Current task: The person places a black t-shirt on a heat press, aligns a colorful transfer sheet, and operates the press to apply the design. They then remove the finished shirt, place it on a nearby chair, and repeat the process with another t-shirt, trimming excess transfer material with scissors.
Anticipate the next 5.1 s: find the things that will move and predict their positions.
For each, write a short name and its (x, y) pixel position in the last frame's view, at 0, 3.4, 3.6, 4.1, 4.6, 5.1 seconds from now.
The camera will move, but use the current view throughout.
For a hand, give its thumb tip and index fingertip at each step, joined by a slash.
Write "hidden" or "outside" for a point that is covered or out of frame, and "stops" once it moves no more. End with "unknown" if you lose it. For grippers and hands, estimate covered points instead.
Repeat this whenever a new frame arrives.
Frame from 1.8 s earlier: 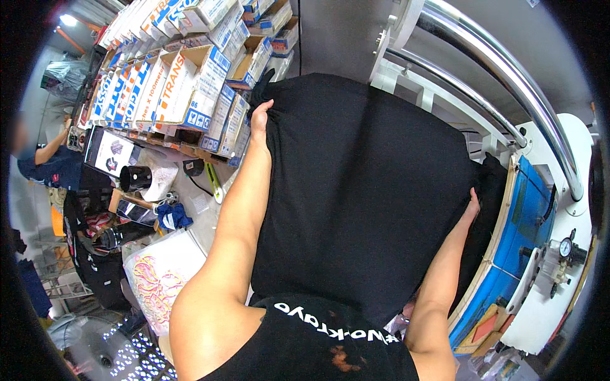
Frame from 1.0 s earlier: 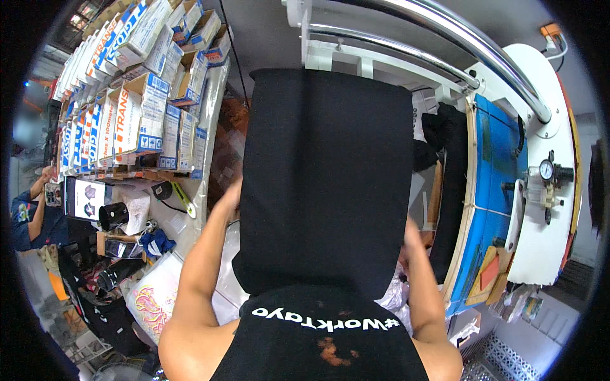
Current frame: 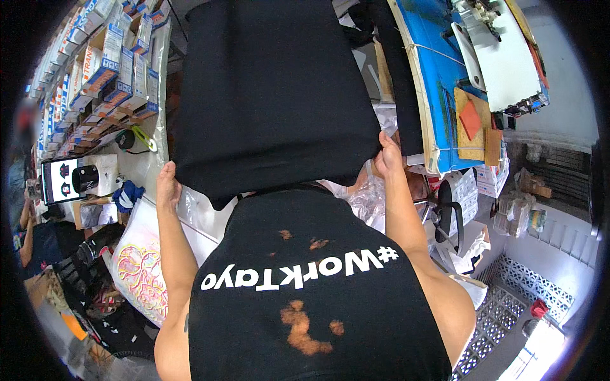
fox design transfer sheet: (162, 262) (128, 227) (208, 128) (252, 81) (256, 76) (256, 80)
black-handled scissors: hidden (555, 78) (482, 84) (350, 158) (310, 143) (308, 142)
left hand: (171, 163)/(177, 159) (78, 112)/(72, 122) outside (283, 64)/(274, 38) (284, 110)/(282, 92) (288, 121)/(291, 117)
right hand: (381, 132)/(371, 129) (560, 80)/(559, 64) (486, 97)/(485, 78) (353, 177)/(351, 160) (306, 158)/(308, 140) (306, 157)/(307, 139)

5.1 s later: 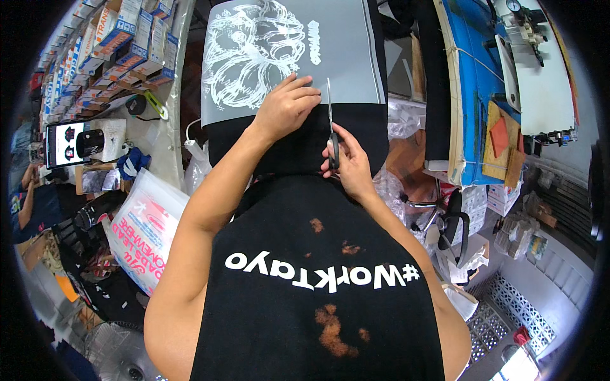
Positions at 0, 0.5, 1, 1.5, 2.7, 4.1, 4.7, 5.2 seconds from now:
fox design transfer sheet: (284, 55) (284, 62) (277, 67) (269, 70) (263, 52) (262, 76) (261, 84) (247, 96)
black-handled scissors: (332, 129) (335, 115) (337, 89) (351, 56) (333, 132) (338, 76) (339, 55) (348, 42)
left hand: (313, 104)/(317, 100) (315, 109)/(321, 105) (315, 117)/(321, 112) (299, 123)/(275, 89) (314, 104)/(321, 98) (318, 139)/(326, 132) (319, 154)/(328, 145) (301, 139)/(271, 103)
right hand: (327, 145)/(330, 126) (329, 123)/(332, 108) (335, 99)/(334, 85) (344, 53)/(346, 44) (331, 149)/(330, 131) (335, 77)/(329, 72) (334, 58)/(329, 58) (345, 50)/(343, 44)

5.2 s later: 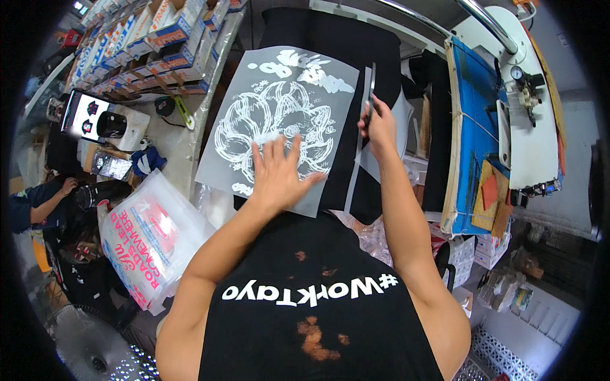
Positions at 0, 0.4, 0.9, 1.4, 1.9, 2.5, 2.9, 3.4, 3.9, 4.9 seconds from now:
fox design transfer sheet: (278, 129) (286, 104) (295, 81) (296, 85) (299, 101) (298, 109) (298, 124) (258, 107) (330, 86) (324, 93)
black-handled scissors: (371, 97) (383, 160) (343, 173) (344, 171) (351, 141) (357, 124) (362, 97) (416, 162) (575, 157) hidden
wide transfer film offcut: (393, 133) (393, 133) (393, 133) (393, 133) (393, 133) (393, 133) (393, 133) (427, 131) hidden hidden
thin transfer film strip: (358, 143) (358, 143) (358, 143) (358, 143) (358, 143) (358, 143) (358, 143) (391, 204) hidden hidden
left hand: (318, 177)/(298, 140) (288, 102)/(271, 90) (332, 144)/(336, 124) (333, 143)/(337, 139) (337, 157)/(341, 154) (334, 168)/(341, 164) (322, 196)/(333, 192) (307, 53)/(325, 45) (315, 134)/(317, 100) (315, 22)/(317, 13)
right hand: (367, 104)/(366, 98) (381, 177)/(381, 159) (341, 187)/(341, 172) (338, 183)/(340, 169) (349, 147)/(345, 139) (354, 127)/(351, 119) (359, 99)/(357, 91) (413, 178)/(419, 164) (574, 168)/(577, 163) (349, 158)/(363, 134)

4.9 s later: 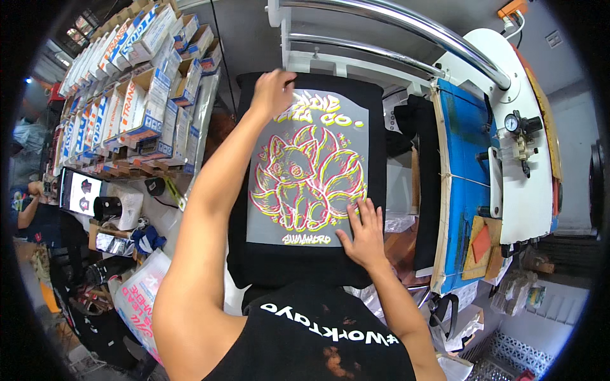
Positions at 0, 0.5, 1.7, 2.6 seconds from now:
left hand: (290, 85)/(292, 73) (266, 223)/(263, 205) (257, 221)/(258, 214) (255, 221)/(257, 214)
right hand: (338, 232)/(350, 206) (349, 224)/(359, 207) (356, 228)/(362, 218) (354, 229)/(360, 219)

